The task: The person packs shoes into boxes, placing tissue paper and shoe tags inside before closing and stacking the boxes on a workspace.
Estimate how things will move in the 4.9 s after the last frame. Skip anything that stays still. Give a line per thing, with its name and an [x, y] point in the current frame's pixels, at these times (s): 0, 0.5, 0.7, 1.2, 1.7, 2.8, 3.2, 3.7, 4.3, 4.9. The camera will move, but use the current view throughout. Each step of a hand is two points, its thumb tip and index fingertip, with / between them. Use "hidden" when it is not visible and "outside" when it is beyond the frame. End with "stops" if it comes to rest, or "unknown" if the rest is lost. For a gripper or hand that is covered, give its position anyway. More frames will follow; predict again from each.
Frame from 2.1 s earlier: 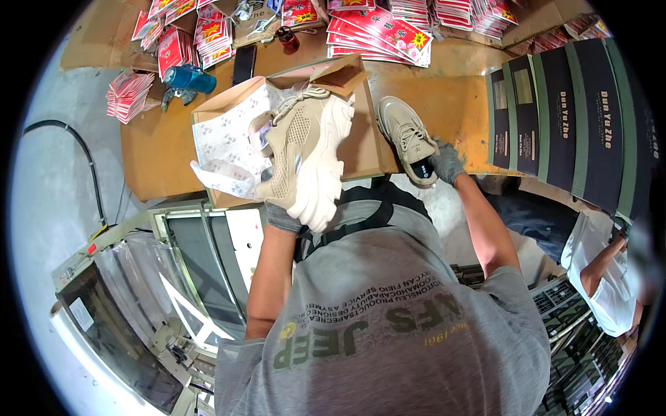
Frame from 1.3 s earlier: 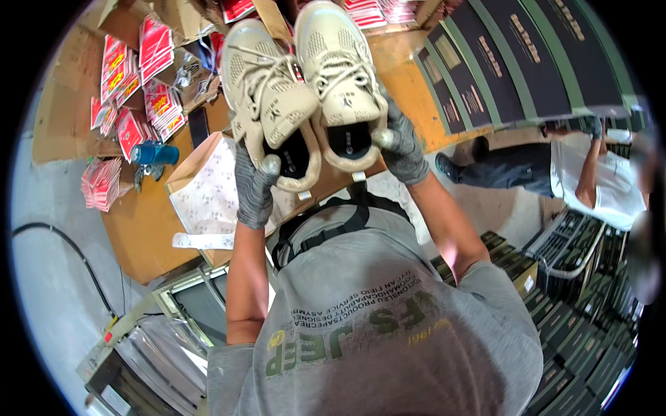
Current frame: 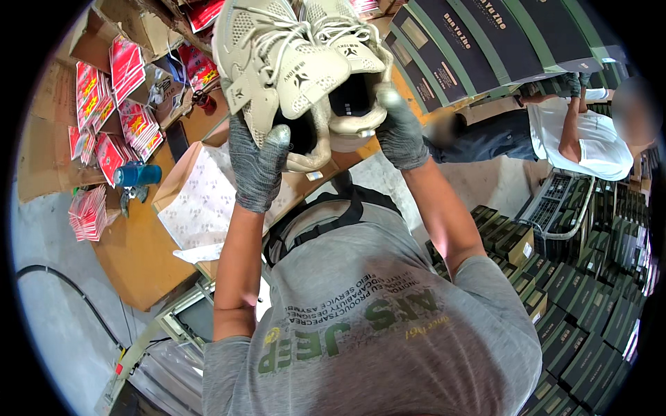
beige sneaker with brown tag: [276, 75] [231, 159] [233, 170] [226, 168] [226, 93] [230, 38] [240, 32] [248, 57] [213, 60] [247, 89]
beige sneaker: [352, 62] [358, 110] [362, 105] [355, 107] stops
left hand: [286, 127]/[257, 90] [234, 170]/[258, 155] [238, 185]/[257, 172] [235, 189]/[246, 179] [264, 108]/[231, 100] unknown
right hand: [382, 85]/[358, 68] [365, 118]/[334, 124] [362, 119]/[339, 123] [375, 116]/[384, 104] [275, 149]/[278, 85] [255, 90]/[241, 61] [270, 82]/[258, 63] [243, 58]/[234, 23] [298, 33]/[249, 36] [331, 79]/[286, 89]

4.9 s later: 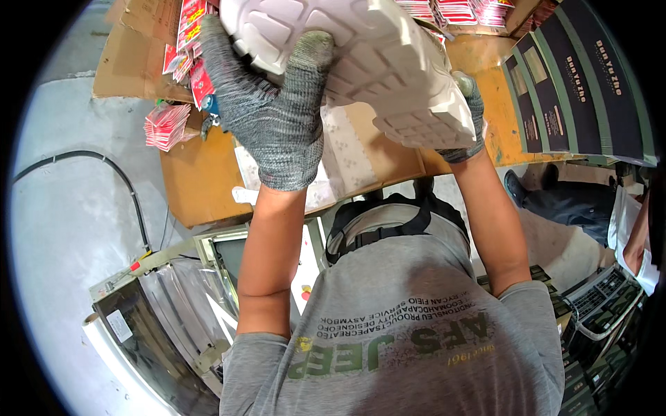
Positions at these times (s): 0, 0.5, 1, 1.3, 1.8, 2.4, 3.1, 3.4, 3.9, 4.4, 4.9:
beige sneaker with brown tag: [359, 62] [352, 125] [347, 120] [348, 133] [343, 144] [334, 110] hidden hidden hidden hidden hidden
beige sneaker: [462, 117] [462, 117] [462, 117] [462, 117] [462, 117] [458, 115] [387, 37] [388, 29] outside outside outside
white patterned tissue paper: [338, 161] [338, 161] [338, 161] [338, 161] [270, 156] [318, 131] [341, 134] stops
left hand: [319, 35]/[236, 4] [351, 131]/[311, 109] [379, 155]/[331, 118] [361, 151]/[320, 127] [324, 167]/[299, 156] [361, 149]/[355, 141] [329, 53]/[361, 36] [324, 45]/[356, 22] outside outside unknown
right hand: [445, 82]/[398, 76] [395, 148]/[375, 143] [406, 153]/[365, 142] [393, 158]/[376, 155] [375, 163]/[378, 155] [470, 123]/[475, 129] [459, 98]/[443, 49] [411, 128]/[437, 49] outside [385, 8]/outside [400, 36]/outside

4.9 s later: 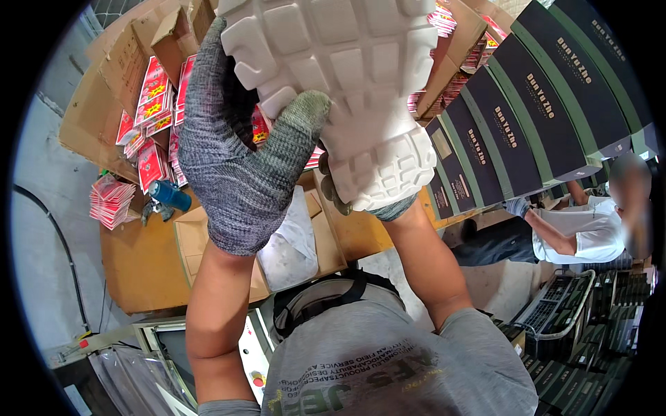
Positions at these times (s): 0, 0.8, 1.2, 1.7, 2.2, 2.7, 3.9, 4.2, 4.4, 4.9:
beige sneaker: [349, 94] [359, 111] [317, 148] [314, 236] [317, 226] [317, 226] [317, 226] hidden hidden hidden
green cardboard shoe box: [260, 244] [260, 244] [260, 244] [260, 244] [260, 244] [260, 244] [248, 240] [291, 228] [291, 229] [292, 223]
red printed insole packet: [323, 135] [323, 135] [323, 135] [323, 135] [323, 135] [315, 130] [300, 225] hidden hidden hidden
left hand: [309, 98]/[238, 23] [299, 111]/[242, 60] [239, 180]/[220, 168] [277, 238]/[246, 220] [279, 244]/[242, 229] [281, 240]/[246, 227] [264, 292]/[252, 288] [278, 281]/[261, 273] [281, 269]/[266, 268] [268, 220]/[259, 213]
right hand: [336, 155]/[331, 120] [364, 163]/[352, 131] [346, 167]/[347, 138] [296, 217]/[296, 205] [322, 161]/[325, 150] [348, 139]/[347, 135] [330, 240]/[331, 226] [342, 205]/[337, 199] [323, 221]/[323, 208] [319, 235]/[330, 232]

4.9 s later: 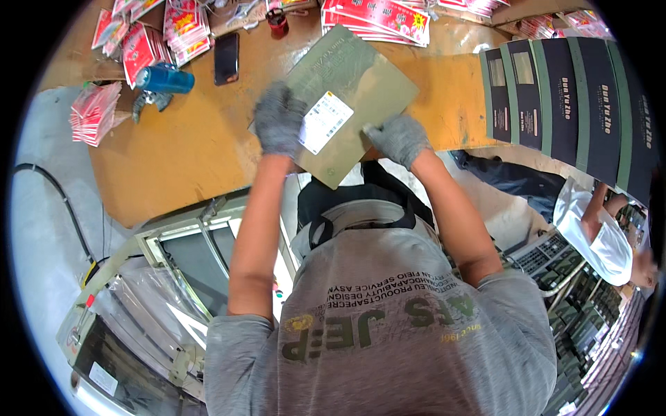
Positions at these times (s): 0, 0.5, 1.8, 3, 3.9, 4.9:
green cardboard shoe box: [335, 107] [346, 115] [345, 95] [342, 110] [204, 150] [198, 150]
small red stamp: [277, 24] [277, 24] [360, 108] [276, 18] [281, 21] [281, 21]
left hand: [304, 101]/[290, 90] [306, 137]/[292, 133] [336, 112]/[364, 120] [287, 27]/[279, 20] [178, 155]/[168, 156] [258, 64]/[237, 51]
right hand: [370, 127]/[381, 124] [385, 118]/[409, 103] [355, 106]/[369, 96] [379, 156]/[404, 140] [263, 171]/[258, 135] [427, 205]/[435, 199]

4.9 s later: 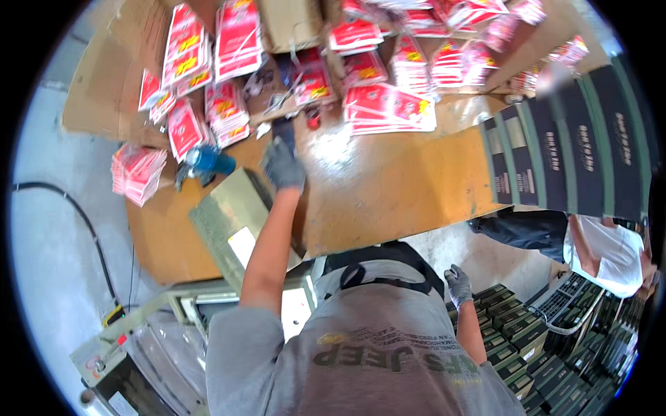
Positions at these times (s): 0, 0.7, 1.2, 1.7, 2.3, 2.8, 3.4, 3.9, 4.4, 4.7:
green cardboard shoe box: hidden hidden hidden hidden [377, 192] [366, 200] stops
left hand: [289, 157]/[270, 144] [286, 230]/[265, 219] [280, 231]/[259, 222] [289, 239]/[269, 227] [323, 220]/[295, 207] [324, 177]/[308, 171] [305, 243]/[281, 231] [312, 252]/[295, 239] [345, 251]/[328, 240] [345, 251]/[328, 240]

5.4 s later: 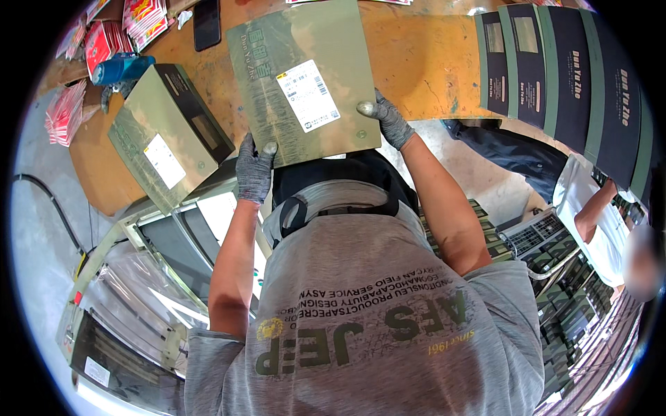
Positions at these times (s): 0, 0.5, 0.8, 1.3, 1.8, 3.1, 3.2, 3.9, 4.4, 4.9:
green cardboard shoe box: [305, 83] [301, 84] [271, 93] [287, 90] [280, 98] [238, 99] stops
beige sneaker: hidden hidden hidden hidden hidden [332, 65] [337, 72] [342, 72] [333, 43] [452, 63]
left hand: [275, 142]/[259, 129] [261, 177]/[244, 118] [207, 156]/[197, 86] [202, 163]/[194, 87] [213, 172]/[202, 94] [232, 102]/[215, 76] [284, 95]/[264, 60] [297, 90]/[268, 47] [300, 87]/[286, 50] [361, 75]/[331, 59]
right hand: [363, 107]/[355, 81] [386, 55]/[349, 59] [370, 28]/[334, 54] [384, 28]/[347, 55] [384, 21]/[346, 50] [352, 67]/[354, 42] [324, 57]/[312, 38] [319, 58]/[320, 58] [319, 95]/[311, 85] [441, 96]/[450, 84]

